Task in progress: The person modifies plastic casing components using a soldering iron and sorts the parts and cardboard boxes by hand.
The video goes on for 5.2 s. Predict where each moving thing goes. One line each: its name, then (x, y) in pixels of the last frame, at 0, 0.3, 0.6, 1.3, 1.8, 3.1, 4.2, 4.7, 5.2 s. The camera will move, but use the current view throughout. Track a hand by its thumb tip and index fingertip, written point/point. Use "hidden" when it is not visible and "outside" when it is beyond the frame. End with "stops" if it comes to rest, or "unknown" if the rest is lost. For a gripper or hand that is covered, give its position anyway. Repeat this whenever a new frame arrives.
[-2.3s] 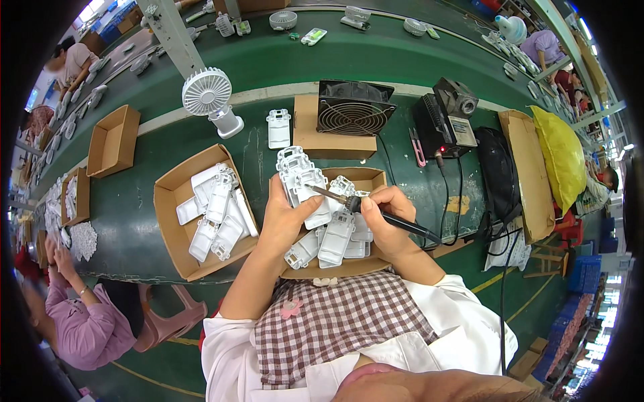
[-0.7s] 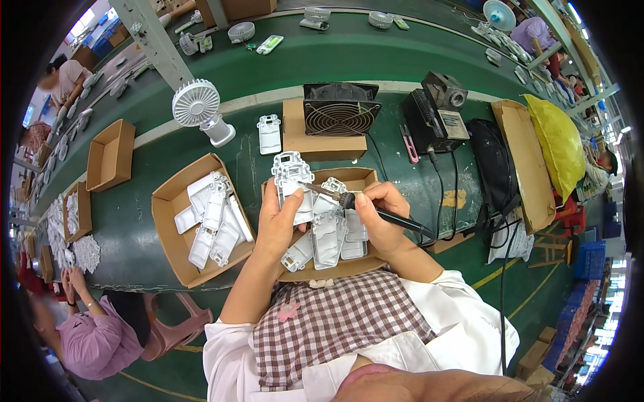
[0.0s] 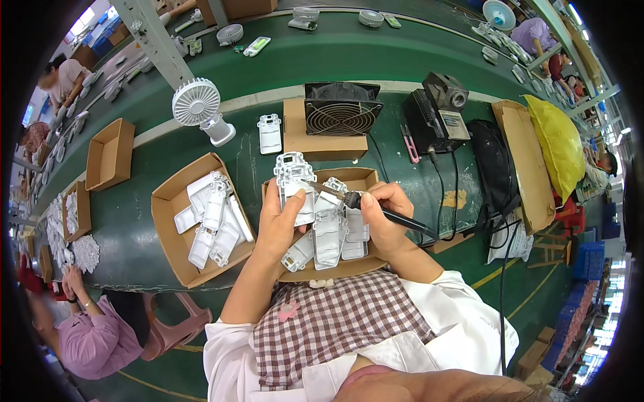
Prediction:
stack of white plastic casings: (295, 185) (296, 186) (297, 186) (296, 185) (299, 188) (282, 187) (288, 185) (288, 185) (297, 191)
left hand: (301, 191)/(299, 182) (304, 192)/(300, 181) (304, 192)/(301, 181) (301, 195)/(298, 178) (312, 202)/(296, 178) (292, 191)/(286, 178) (297, 191)/(291, 183) (298, 192)/(293, 182) (297, 188)/(304, 188)
right hand: (362, 199)/(368, 201) (358, 201)/(365, 203) (356, 202)/(365, 203) (379, 203)/(383, 205) (378, 205)/(382, 206) (352, 207)/(359, 208) (354, 203)/(361, 204) (356, 203)/(362, 204) (364, 201)/(370, 202)

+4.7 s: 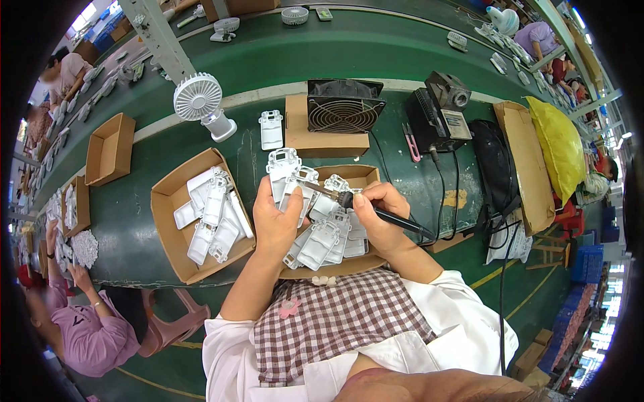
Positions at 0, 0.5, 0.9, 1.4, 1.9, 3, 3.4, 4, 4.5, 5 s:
soldering iron: (359, 206) (367, 206) (361, 207) (361, 207) (360, 207) (379, 201) (374, 200) stops
stack of white plastic casings: (289, 182) (298, 188) (297, 190) (297, 190) (301, 191) (311, 229) stops
left hand: (299, 190)/(294, 180) (298, 185)/(305, 185) (298, 187)/(305, 189) (297, 187)/(304, 190) (302, 190)/(308, 194) (287, 399)/outside outside outside (217, 235)/(215, 229) (224, 243)/(220, 223)
right hand: (357, 202)/(364, 203) (365, 200)/(372, 201) (355, 201)/(361, 202) (356, 201)/(362, 202) (355, 201)/(363, 203) (377, 193)/(383, 198) stops

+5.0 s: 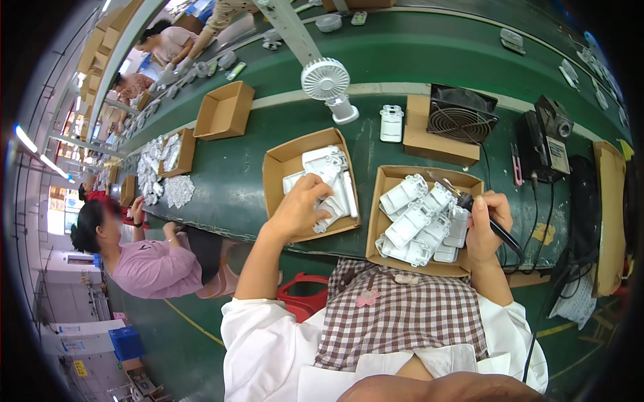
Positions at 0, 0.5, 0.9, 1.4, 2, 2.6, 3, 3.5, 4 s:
soldering iron: (474, 209) (475, 210) (476, 209) (480, 212) (485, 216) (520, 223) (550, 227) (555, 224) (535, 214)
shallow cardboard box: (423, 220) (423, 220) (423, 220) (423, 220) (423, 220) (424, 217) (412, 205) (397, 11) (386, 37)
left hand: (327, 215)/(329, 196) (296, 172)/(289, 163) (322, 180)/(310, 177) (319, 176)/(311, 164) (355, 213)/(350, 193) (376, 231)/(366, 216) (339, 225)/(332, 201) (346, 29)/(345, 38) (371, 41)/(375, 47)
right hand: (478, 199)/(480, 206) (480, 200)/(480, 208) (478, 199)/(480, 205) (480, 200)/(482, 206) (490, 205)/(489, 213) (530, 216)/(528, 224) (560, 226)/(555, 231) (565, 221)/(559, 227) (543, 209)/(540, 217)

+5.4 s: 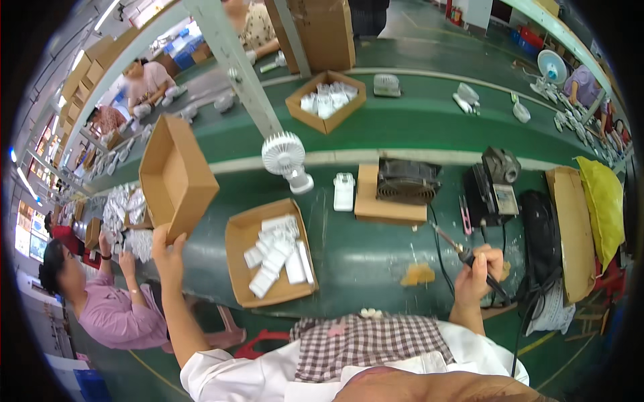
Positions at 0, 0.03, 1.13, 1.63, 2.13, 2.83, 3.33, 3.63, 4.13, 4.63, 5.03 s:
soldering iron: (471, 261) (470, 262) (435, 274) (422, 290) (417, 279) (420, 274) (412, 274) (413, 275) (426, 269) (427, 270) (415, 279)
shallow cardboard box: (177, 176) (180, 181) (371, 281) stops
stack of white plastic casings: (273, 251) (273, 251) (276, 245) (273, 249) (257, 266) (261, 263) (268, 284) (259, 277) (301, 258) (339, 255) (340, 247)
left hand: (182, 231)/(176, 223) (181, 244)/(176, 235) (289, 252)/(277, 217) (283, 253)/(274, 226) (254, 275)/(250, 251) (263, 267)/(247, 237) (267, 299)/(264, 273) (262, 290)/(256, 254) (290, 269)/(307, 243) (350, 267)/(344, 237) (355, 258)/(335, 232)
right hand: (479, 256)/(479, 261) (481, 258)/(480, 262) (438, 271)/(440, 270) (425, 283)/(427, 285) (416, 273)/(421, 275) (424, 267)/(425, 270) (412, 266)/(414, 270) (415, 267)/(417, 271) (432, 260)/(430, 263) (435, 263)/(432, 265) (418, 275)/(422, 273)

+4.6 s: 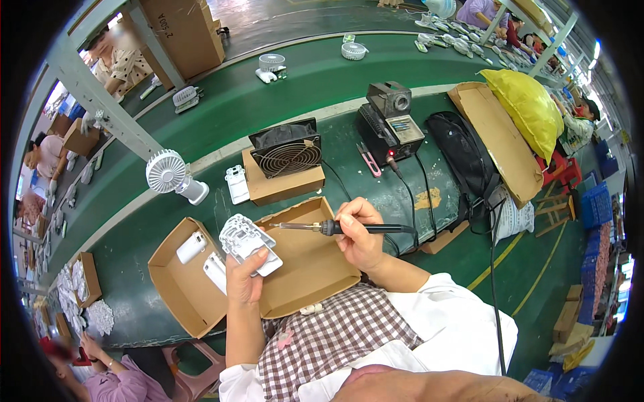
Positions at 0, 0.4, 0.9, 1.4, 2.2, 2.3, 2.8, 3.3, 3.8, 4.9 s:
soldering iron: (340, 227) (332, 240) (318, 239) (314, 238) (313, 240) (312, 239) (326, 236) (321, 240) (314, 242) (315, 239)
stack of white plastic casings: (250, 246) (250, 238) (252, 238) (251, 239) (256, 239) (255, 238) (264, 236) (250, 237) (249, 238) (254, 238)
left hand: (265, 253)/(250, 227) (268, 244)/(241, 226) (269, 242)/(246, 227) (269, 243)/(246, 227) (272, 242)/(251, 228) (272, 242)/(251, 227) (279, 243)/(254, 225) (258, 241)/(244, 228) (257, 241)/(245, 229) (262, 242)/(251, 232)
right hand: (345, 217)/(344, 220) (333, 235)/(337, 232) (313, 236)/(321, 234) (309, 236)/(317, 235) (308, 239)/(316, 236) (307, 238)/(315, 235) (325, 230)/(330, 232) (320, 236)/(325, 233) (311, 239)/(318, 238) (311, 236)/(319, 235)

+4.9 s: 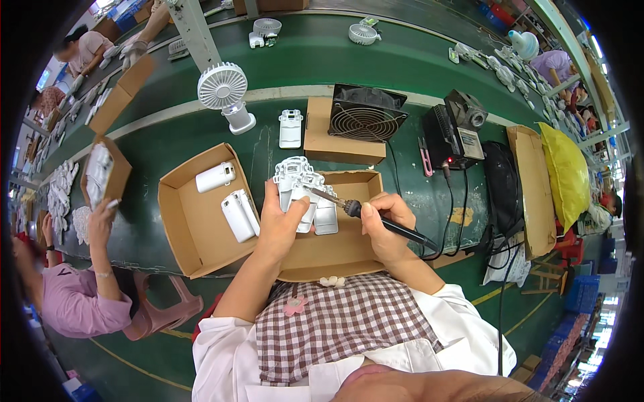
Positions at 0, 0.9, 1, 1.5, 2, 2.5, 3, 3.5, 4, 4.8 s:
soldering iron: (364, 213) (382, 215) (379, 216) (362, 213) (361, 212) (360, 211) (360, 211) (360, 211) (375, 214) (369, 215)
stack of white plastic casings: (297, 189) (298, 192) (298, 194) (295, 188) (298, 191) (298, 190) (302, 193) (303, 194) (306, 199) (302, 194)
left hand: (305, 197)/(294, 182) (314, 202)/(299, 176) (303, 194)/(295, 174) (295, 191)/(295, 180) (299, 193)/(299, 182) (299, 193)/(298, 182) (303, 195)/(303, 185) stops
right hand: (363, 209)/(369, 211) (387, 210)/(390, 212) (382, 210)/(386, 213) (361, 210)/(367, 211) stops

